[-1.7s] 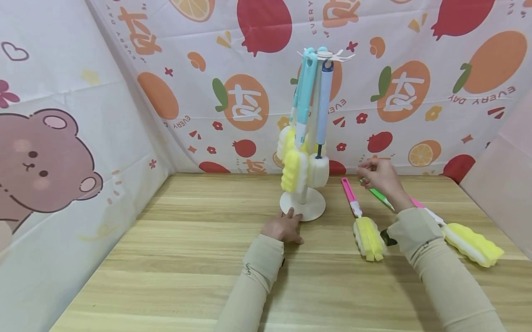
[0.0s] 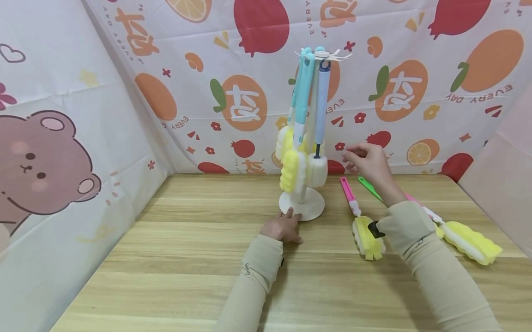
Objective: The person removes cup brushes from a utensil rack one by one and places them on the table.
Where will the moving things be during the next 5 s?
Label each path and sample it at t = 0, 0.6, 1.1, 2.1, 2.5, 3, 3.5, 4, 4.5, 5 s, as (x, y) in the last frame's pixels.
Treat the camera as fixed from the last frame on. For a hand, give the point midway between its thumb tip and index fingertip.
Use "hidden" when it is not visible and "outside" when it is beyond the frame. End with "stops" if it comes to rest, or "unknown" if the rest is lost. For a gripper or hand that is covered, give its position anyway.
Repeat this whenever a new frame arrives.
right hand: (329, 152) (325, 149) (323, 148) (315, 139) (308, 136) (303, 132) (305, 135) stops

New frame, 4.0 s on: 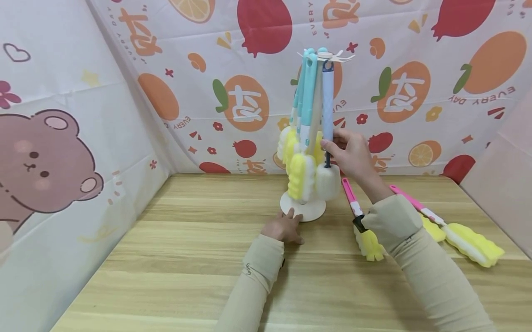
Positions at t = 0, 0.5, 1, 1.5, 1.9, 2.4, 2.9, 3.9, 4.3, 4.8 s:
pale blue-handled brush with white sponge: (327, 134) (329, 134) (331, 132) (337, 135) (344, 137) (347, 139) (350, 142) (360, 146) (368, 144) (371, 148)
right hand: (308, 138) (310, 139) (311, 138) (317, 141) (324, 144) (326, 146) (330, 147) (342, 150) (350, 147) (355, 151)

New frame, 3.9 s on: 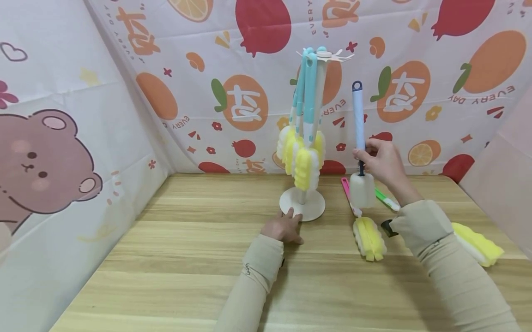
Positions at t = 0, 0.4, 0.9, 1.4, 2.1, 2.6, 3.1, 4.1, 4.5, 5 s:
pale blue-handled brush with white sponge: (360, 146) (368, 144) (371, 148) (373, 152) (375, 157) (376, 165) (376, 171) (376, 186) (376, 190) (377, 196)
right hand: (342, 150) (350, 147) (354, 151) (356, 154) (359, 159) (358, 165) (357, 171) (359, 188) (360, 192) (360, 197)

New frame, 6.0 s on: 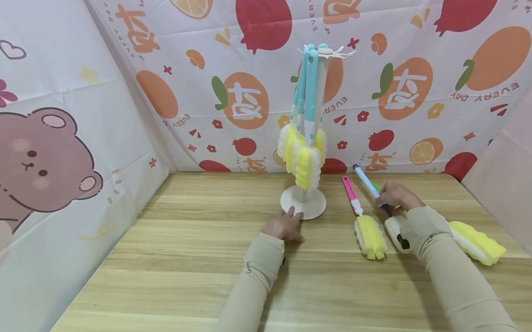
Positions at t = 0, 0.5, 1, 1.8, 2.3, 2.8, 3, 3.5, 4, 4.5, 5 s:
right hand: (366, 202) (364, 205) (365, 199) (361, 177) (360, 166) (356, 160) (353, 157) (348, 153) (343, 148) (337, 144) (331, 141)

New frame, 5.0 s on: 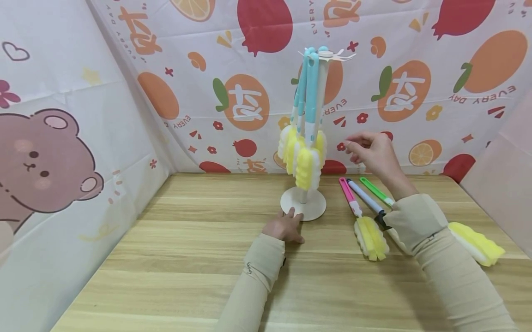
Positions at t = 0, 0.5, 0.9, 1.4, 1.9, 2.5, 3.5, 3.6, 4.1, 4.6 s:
right hand: (331, 142) (327, 141) (320, 140) (310, 133) (302, 131) (293, 125) (293, 124) (293, 125) stops

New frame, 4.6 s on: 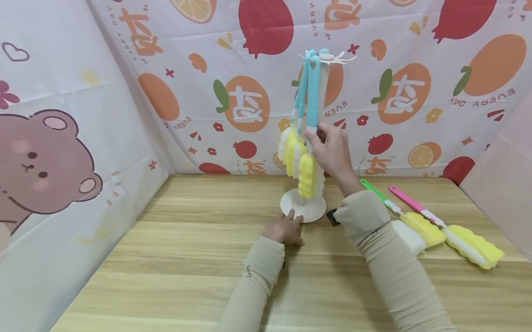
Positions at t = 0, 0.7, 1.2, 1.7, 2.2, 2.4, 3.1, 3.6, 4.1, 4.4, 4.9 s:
teal-handled brush with yellow and white sponge: (312, 131) (314, 131) (313, 126) (322, 127) (325, 132) (327, 133) (337, 137) (342, 142) (343, 151) (342, 158) (342, 167)
right hand: (293, 130) (296, 132) (296, 127) (303, 128) (307, 134) (308, 135) (318, 137) (323, 141) (325, 149) (324, 155) (325, 162)

